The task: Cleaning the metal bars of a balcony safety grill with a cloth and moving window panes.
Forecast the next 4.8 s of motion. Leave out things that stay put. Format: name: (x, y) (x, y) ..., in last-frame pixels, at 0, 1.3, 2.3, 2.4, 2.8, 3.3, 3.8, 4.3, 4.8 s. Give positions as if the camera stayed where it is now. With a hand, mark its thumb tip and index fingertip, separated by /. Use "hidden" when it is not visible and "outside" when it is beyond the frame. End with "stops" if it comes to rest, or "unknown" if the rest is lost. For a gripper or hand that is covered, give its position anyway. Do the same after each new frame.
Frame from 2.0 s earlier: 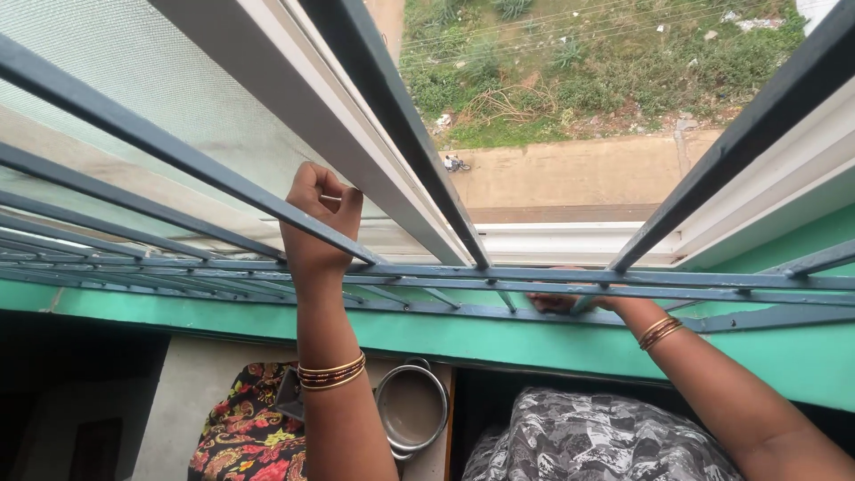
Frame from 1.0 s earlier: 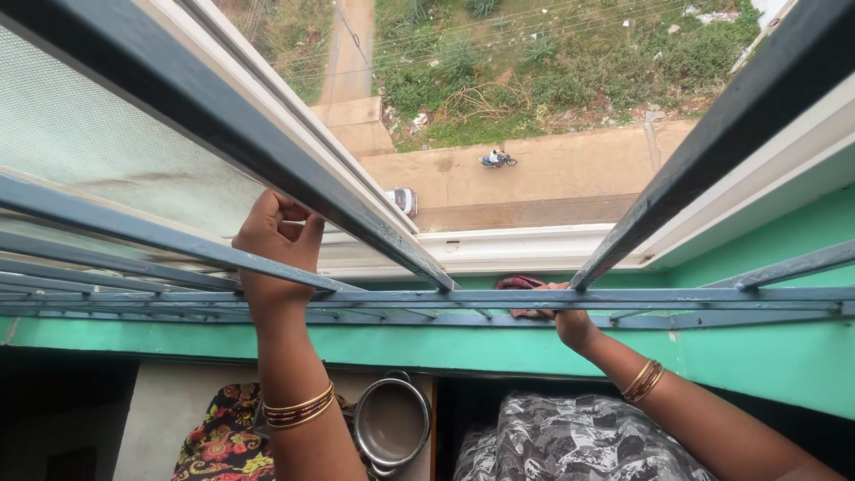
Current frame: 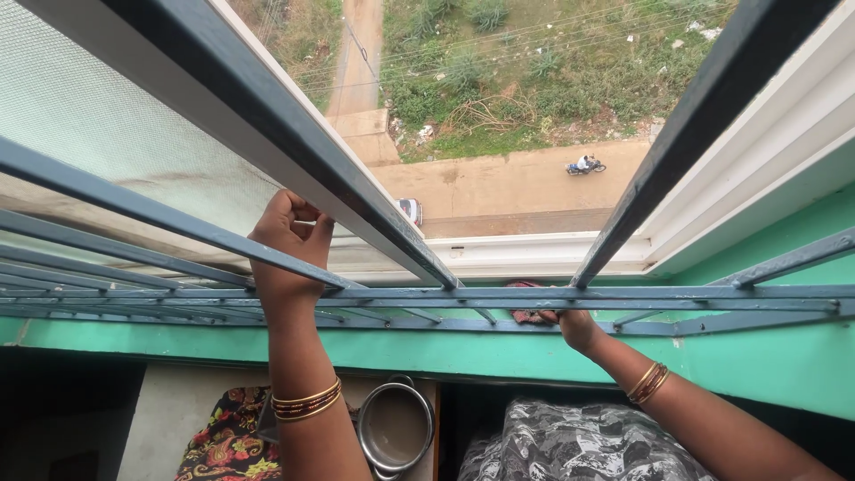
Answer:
left hand: (336, 206)/(322, 211) (336, 206)/(324, 210) (345, 205)/(324, 225) (346, 204)/(325, 224) (344, 203)/(324, 225) (274, 201)/(275, 212) (268, 222)/(200, 171) (267, 225)/(174, 187) (285, 202)/(182, 188)

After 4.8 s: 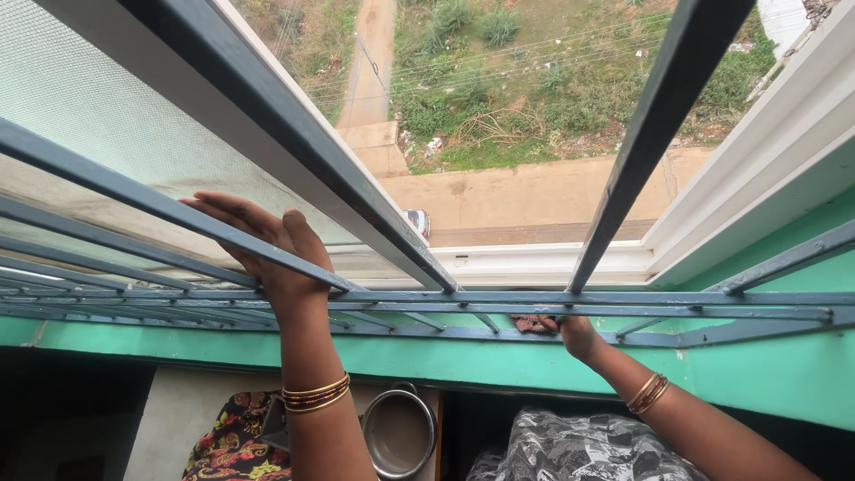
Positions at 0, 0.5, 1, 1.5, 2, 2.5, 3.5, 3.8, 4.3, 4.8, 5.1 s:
left hand: (296, 210)/(200, 194) (287, 213)/(206, 195) (303, 222)/(275, 211) (310, 205)/(237, 193) (319, 203)/(221, 173) (324, 202)/(222, 177) (511, 319)/(463, 295) (483, 316)/(483, 297) (475, 309)/(482, 299) (474, 296)/(500, 327) (467, 303)/(497, 328)

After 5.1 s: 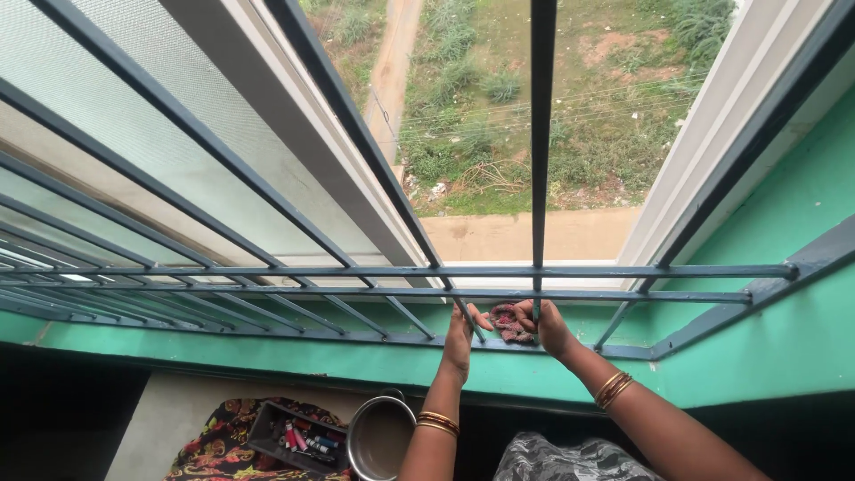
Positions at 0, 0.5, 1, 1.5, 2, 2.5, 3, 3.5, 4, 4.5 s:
maroon patterned cleaning cloth: (512, 322) (497, 341) (497, 339) (522, 315) (524, 312) (517, 313) (515, 321) (457, 320) (406, 321) (438, 315)
left hand: (453, 300)/(479, 325) (451, 316)/(481, 324) (460, 322)/(483, 324) (484, 300)/(486, 319) (489, 296)/(494, 316) (489, 299)/(491, 318) (473, 316)/(474, 317) (435, 334)/(441, 313) (446, 331)/(445, 311) (459, 335)/(453, 317)
right hand: (547, 296)/(536, 325) (538, 293)/(532, 326) (549, 300)/(531, 327) (543, 289)/(535, 321) (544, 294)/(536, 322) (549, 297)/(538, 323) (530, 328)/(522, 305) (496, 301)/(487, 315) (531, 305)/(523, 329) (525, 306)/(523, 330)

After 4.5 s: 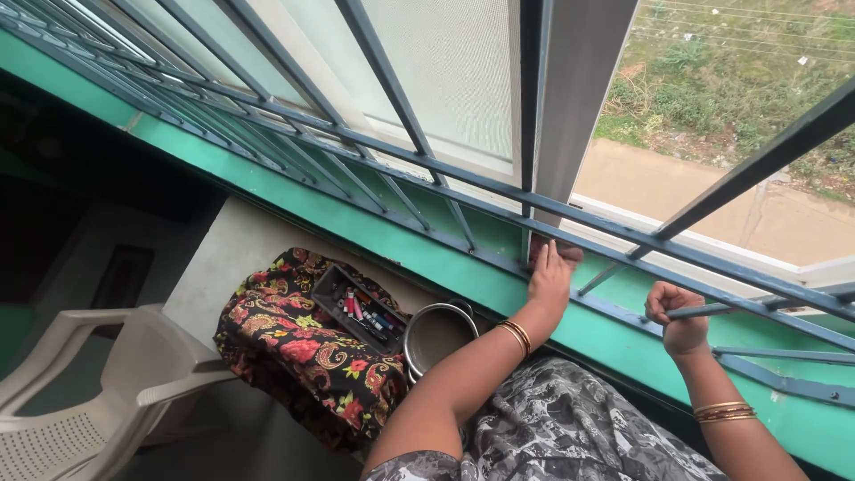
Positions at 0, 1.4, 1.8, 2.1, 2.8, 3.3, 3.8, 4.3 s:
maroon patterned cleaning cloth: (550, 251) (459, 227) (461, 235) stops
white-framed sliding glass window pane: (598, 100) (598, 100) (598, 100) (598, 100) (598, 100) outside outside outside
left hand: (561, 278)/(559, 256) (488, 262)/(486, 239) (516, 252)/(526, 209) (538, 247)/(531, 201) (567, 263)/(560, 262) (688, 98)/(699, 8) (665, 106)/(670, 0) (668, 132)/(657, 22)
right hand: (685, 291)/(656, 310) (686, 284)/(662, 311) (688, 286)/(659, 310) (689, 282)/(660, 302) (617, 125)/(598, 93) (555, 119)/(549, 99) (598, 149)/(597, 116) (671, 131)/outside

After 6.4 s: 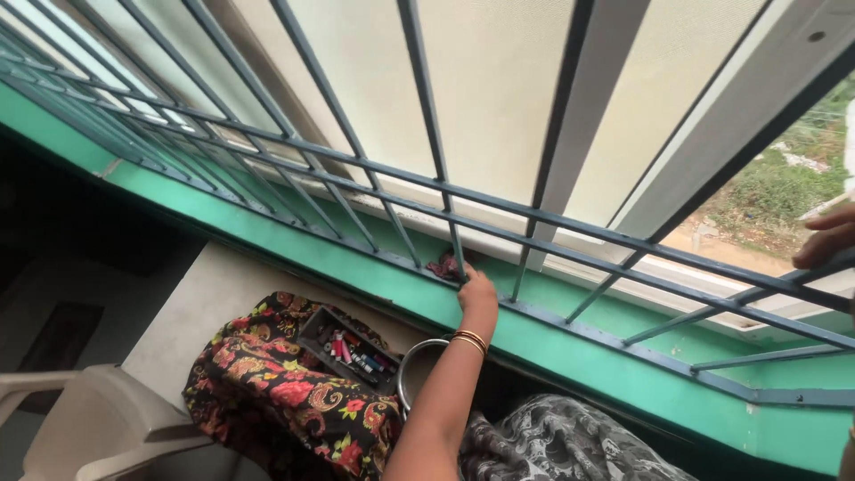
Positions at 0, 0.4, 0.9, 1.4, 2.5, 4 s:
maroon patterned cleaning cloth: (449, 267) (523, 274) (777, 310) (813, 181) (825, 85) (793, 181)
white-framed sliding glass window pane: (661, 114) (661, 114) (661, 114) (661, 114) (661, 114) outside
left hand: (481, 283)/(465, 267) (514, 300)/(512, 277) (715, 251)/(743, 221) outside (789, 16)/(792, 30) outside/(780, 97)
right hand: outside/(810, 238) outside (807, 265)/(745, 249) outside outside outside

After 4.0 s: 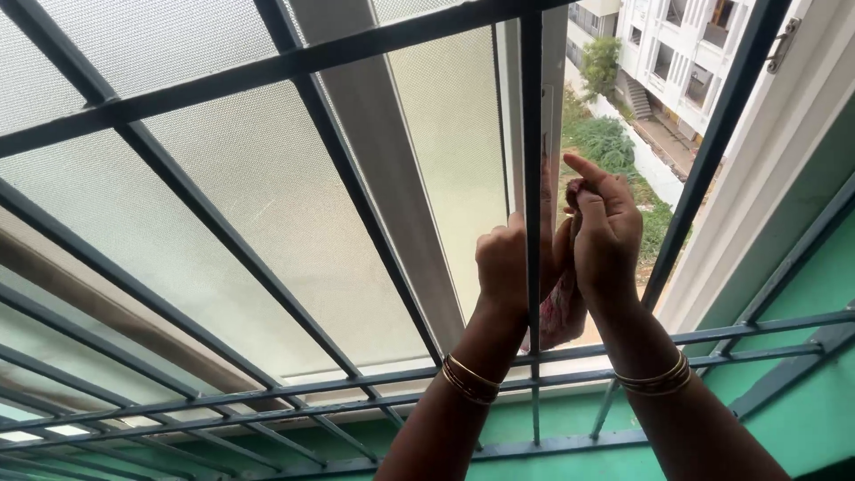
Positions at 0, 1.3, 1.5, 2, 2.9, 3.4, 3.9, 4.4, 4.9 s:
maroon patterned cleaning cloth: (564, 287) (561, 226) (563, 235) (561, 290) (560, 298) (564, 298) (552, 248) (556, 292) (548, 291)
left hand: (570, 219)/(535, 234) (539, 232)/(531, 218) (539, 227)/(528, 217) (556, 245)/(537, 257) (556, 250)/(534, 264) (560, 243)/(540, 250) (539, 249)/(533, 270) (543, 252)/(533, 272) (552, 248)/(541, 263)
right hand: (587, 191)/(572, 160) (554, 146)/(558, 144) (555, 148)/(561, 147) (546, 156)/(548, 139) (546, 147)/(555, 140) (541, 132)/(550, 135) (538, 148)/(542, 138) (551, 171)/(548, 140) (533, 197)/(547, 145)

